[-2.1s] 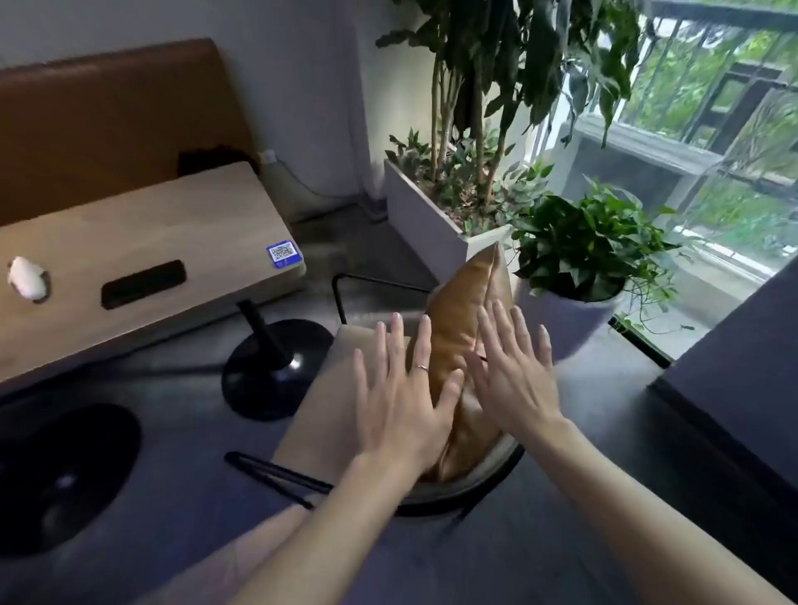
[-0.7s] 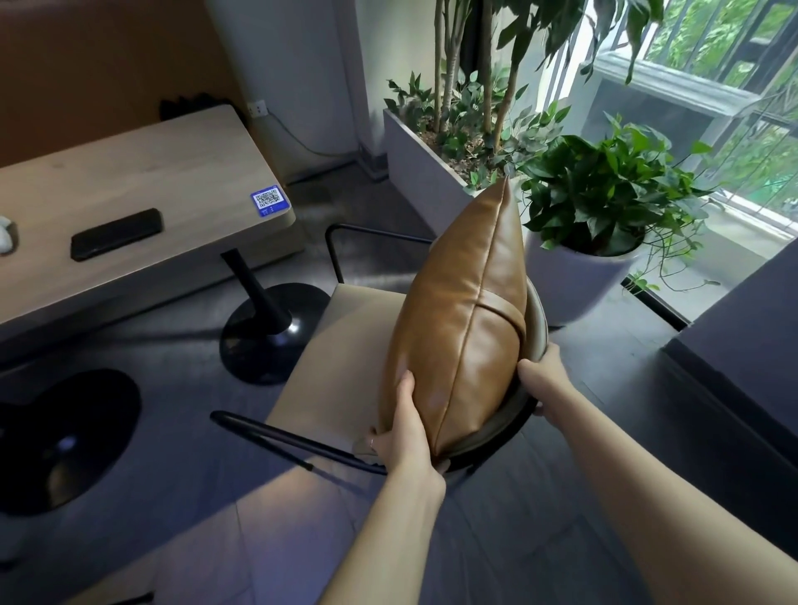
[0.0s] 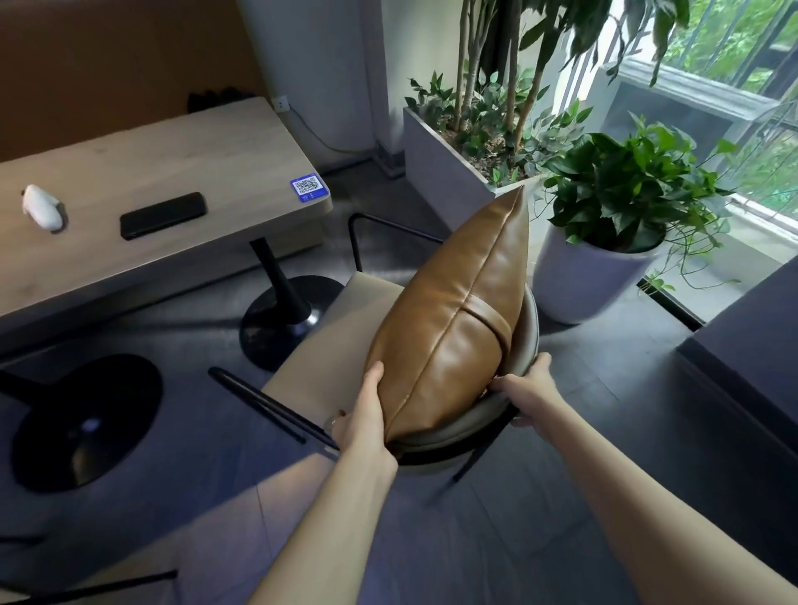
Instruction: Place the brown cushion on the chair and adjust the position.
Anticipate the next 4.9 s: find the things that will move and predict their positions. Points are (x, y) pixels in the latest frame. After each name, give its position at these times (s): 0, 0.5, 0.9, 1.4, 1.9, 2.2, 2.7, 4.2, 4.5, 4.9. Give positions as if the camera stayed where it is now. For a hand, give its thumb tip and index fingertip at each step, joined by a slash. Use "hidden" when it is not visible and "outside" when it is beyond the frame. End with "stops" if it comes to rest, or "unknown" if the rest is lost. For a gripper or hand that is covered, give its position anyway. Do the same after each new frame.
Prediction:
brown leather cushion: (451, 318) (377, 335) (312, 329) (294, 326) (289, 337) (264, 348) (251, 344) (198, 344) (201, 349) (205, 349)
beige chair with black metal frame: (380, 380) (341, 386) (310, 389) (296, 393) (291, 405) (273, 410) stops
left hand: (383, 352)/(357, 397) (285, 362)/(275, 391) (208, 340)/(225, 354) (194, 354)/(183, 372) (196, 361)/(185, 382) (164, 369)/(153, 389) (153, 350)/(24, 327) (336, 322)/(311, 260) (340, 319)/(314, 260) (341, 318)/(317, 259)
right hand: (484, 384)/(518, 370) (397, 407)/(449, 399) (340, 398)/(376, 405) (349, 364)/(389, 366) (342, 377)/(404, 342) (314, 395)/(387, 356) (313, 384)/(371, 356) (339, 332)/(364, 327) (342, 332)/(369, 325) (323, 345)/(359, 320)

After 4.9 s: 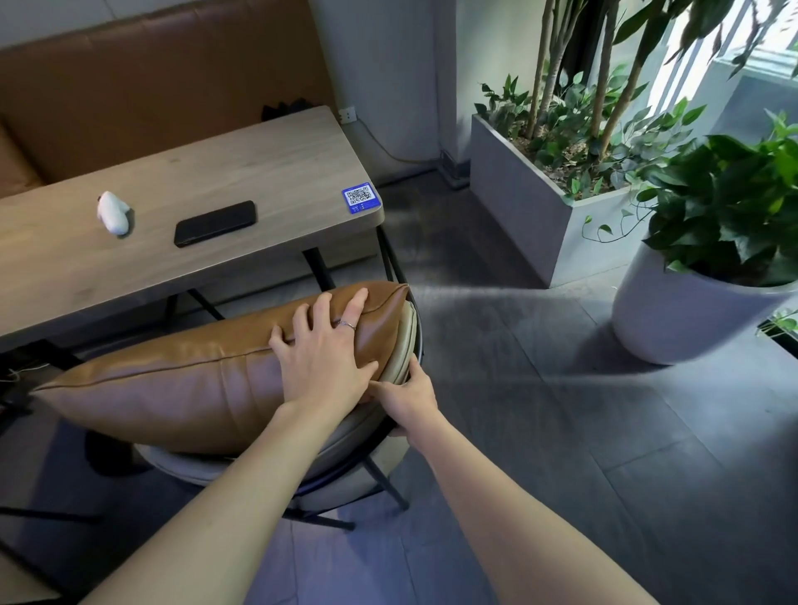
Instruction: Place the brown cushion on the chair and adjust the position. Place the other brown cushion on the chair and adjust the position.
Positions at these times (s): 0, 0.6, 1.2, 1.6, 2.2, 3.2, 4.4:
brown leather cushion: (227, 374) (234, 379) (235, 380) (242, 375) (308, 344) stops
beige chair with black metal frame: (299, 434) (304, 416) stops
left hand: (378, 352)/(355, 281) (388, 351)/(365, 281) (393, 353)/(366, 282) (372, 350)/(359, 293) outside unknown
right hand: (354, 382)/(402, 350) (376, 388)/(403, 358) (374, 392)/(399, 362) (370, 397)/(400, 391) outside/(68, 366) unknown

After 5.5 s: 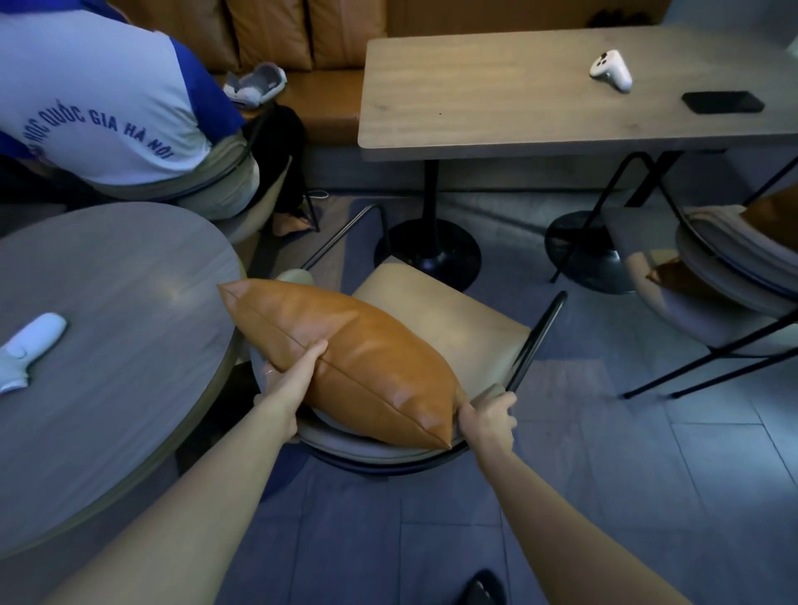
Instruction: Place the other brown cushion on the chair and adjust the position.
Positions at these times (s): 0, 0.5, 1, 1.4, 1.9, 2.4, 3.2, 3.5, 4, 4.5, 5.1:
brown leather cushion: (349, 359) (393, 328) (412, 319) (416, 316) (459, 309) (477, 302) (512, 296) (515, 293) (515, 289) (510, 292) (519, 278)
beige chair with black metal frame: (405, 368) (427, 344) (438, 340) (439, 337) (457, 334) (464, 334) (481, 336) (483, 337) (481, 337) (477, 340) (483, 330)
left hand: (338, 327)/(274, 352) (407, 292)/(348, 330) (431, 278)/(387, 321) (403, 251)/(349, 291) (430, 256)/(390, 296) (436, 256)/(397, 290) (409, 271)/(392, 282) (389, 303)/(388, 298) (392, 296)/(386, 299) (378, 307)/(372, 299) (385, 284)/(376, 266)
right hand: (468, 403)/(500, 403) (515, 328)/(547, 321) (548, 308)/(565, 308) (525, 312)/(552, 319) (559, 296)/(575, 302) (531, 321)/(562, 319) (487, 335)/(513, 332) (485, 331)/(497, 339) (488, 329)/(504, 335) (480, 338)/(495, 344) (470, 308)/(492, 322)

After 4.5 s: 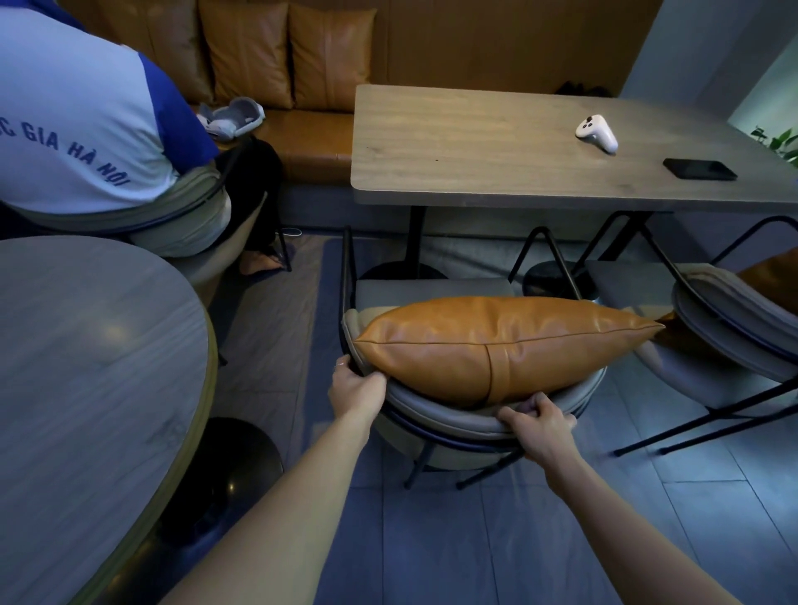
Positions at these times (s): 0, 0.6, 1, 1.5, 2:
brown leather cushion: (504, 346) (504, 321) (507, 319) stops
beige chair with black metal frame: (468, 397) (467, 373) (468, 369) stops
left hand: (379, 374)/(370, 364) (387, 346)/(373, 323) (398, 334)/(387, 331) (392, 333)/(387, 329) (387, 331)/(384, 325)
right hand: (501, 413)/(518, 421) (489, 378)/(512, 393) (501, 384)/(520, 391) (496, 378)/(519, 388) (493, 371)/(516, 384)

